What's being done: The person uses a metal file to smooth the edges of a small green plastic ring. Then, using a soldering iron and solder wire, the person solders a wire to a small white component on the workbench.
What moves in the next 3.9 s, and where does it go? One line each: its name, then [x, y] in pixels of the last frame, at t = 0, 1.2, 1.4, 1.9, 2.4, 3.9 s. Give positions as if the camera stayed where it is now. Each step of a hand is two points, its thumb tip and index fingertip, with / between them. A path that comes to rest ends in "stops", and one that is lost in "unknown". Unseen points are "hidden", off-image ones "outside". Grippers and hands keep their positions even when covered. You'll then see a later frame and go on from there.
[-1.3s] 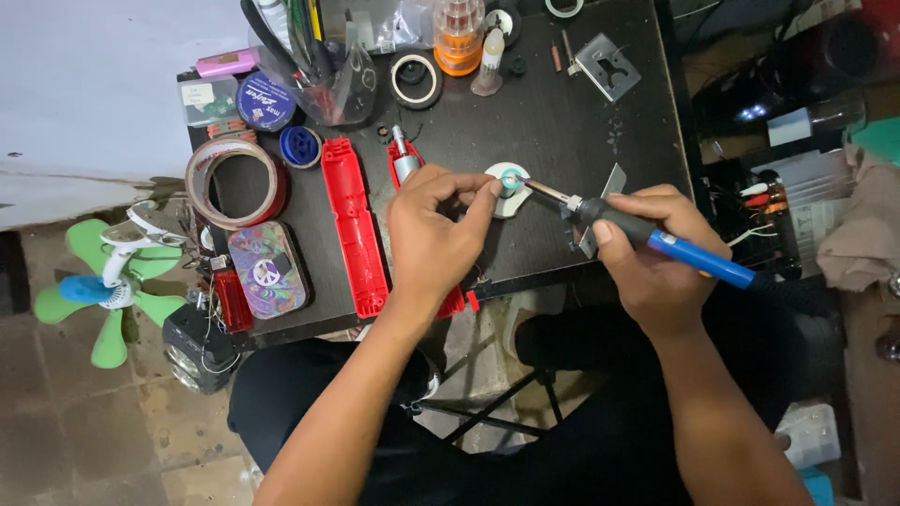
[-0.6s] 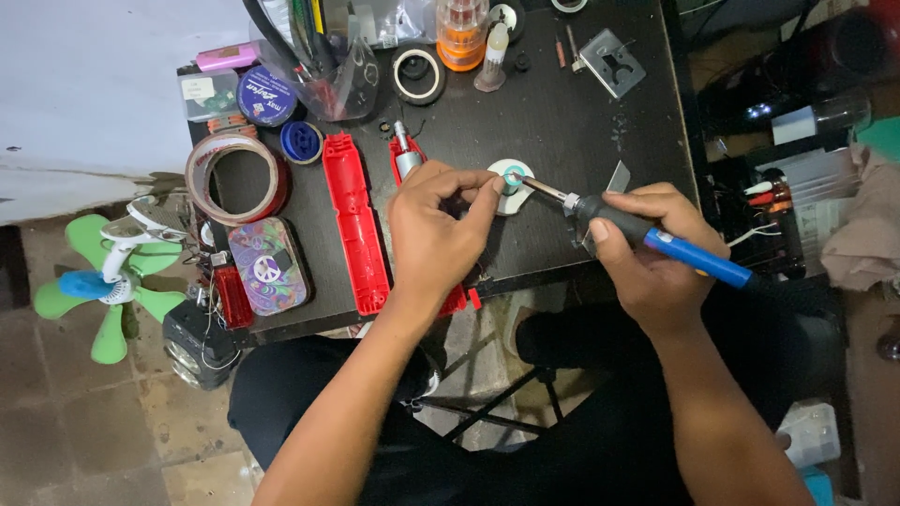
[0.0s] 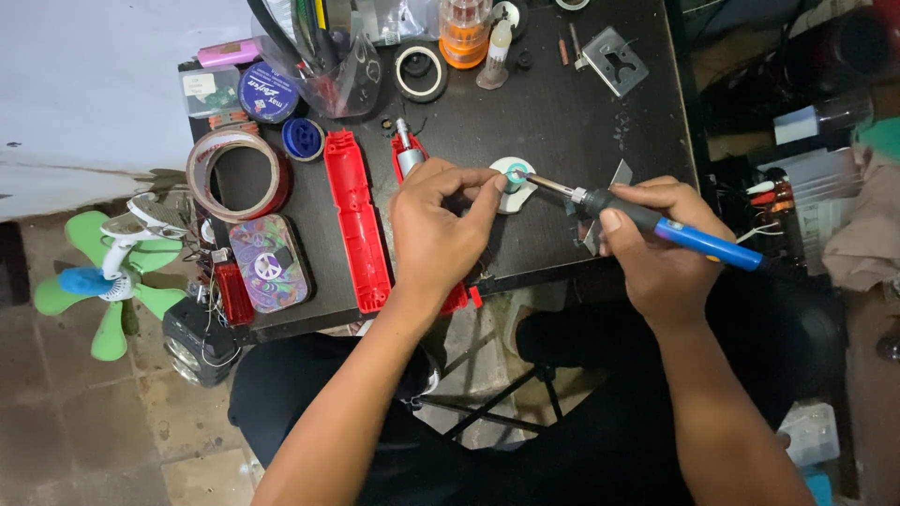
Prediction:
blue-handled soldering iron: [647, 221] [650, 214] [650, 214] [656, 208] stops

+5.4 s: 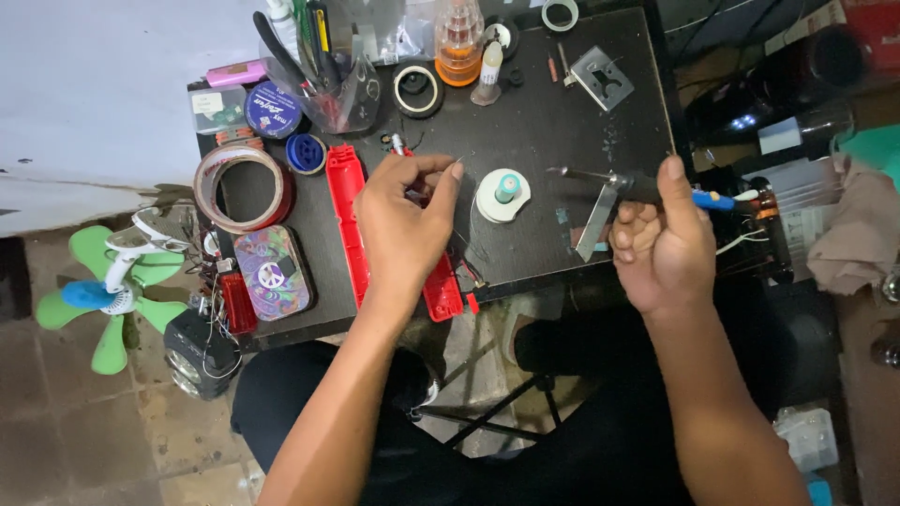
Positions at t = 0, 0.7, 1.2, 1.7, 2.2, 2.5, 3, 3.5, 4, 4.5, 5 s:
blue-handled soldering iron: [667, 191] [670, 204] [662, 209] [685, 198] [692, 198] [707, 167] [716, 161] [586, 288] [484, 265] [510, 270] [513, 288]
small brown sandpaper strip: [585, 235] [585, 235] [585, 235] [585, 235] [585, 235] [585, 235] [585, 235] [585, 235] [585, 235] [598, 235] [638, 221]
left hand: [453, 169]/[449, 161] [437, 162]/[440, 156] [488, 180]/[478, 155] [511, 192]/[510, 170] [512, 193]/[510, 164] [515, 194]/[503, 150] [531, 208]/[529, 171] [579, 310]/[612, 252] [462, 252]/[499, 233] [512, 261]/[529, 234] [553, 292]/[507, 285]
right hand: [671, 166]/[635, 195] [636, 196]/[635, 180] [632, 194]/[635, 187] [657, 181]/[660, 174] [667, 179]/[667, 172] [702, 158]/[697, 144] [755, 171]/[726, 170] [594, 301]/[570, 256] [677, 317]/[653, 287] [610, 254]/[621, 235] [661, 238]/[647, 235]

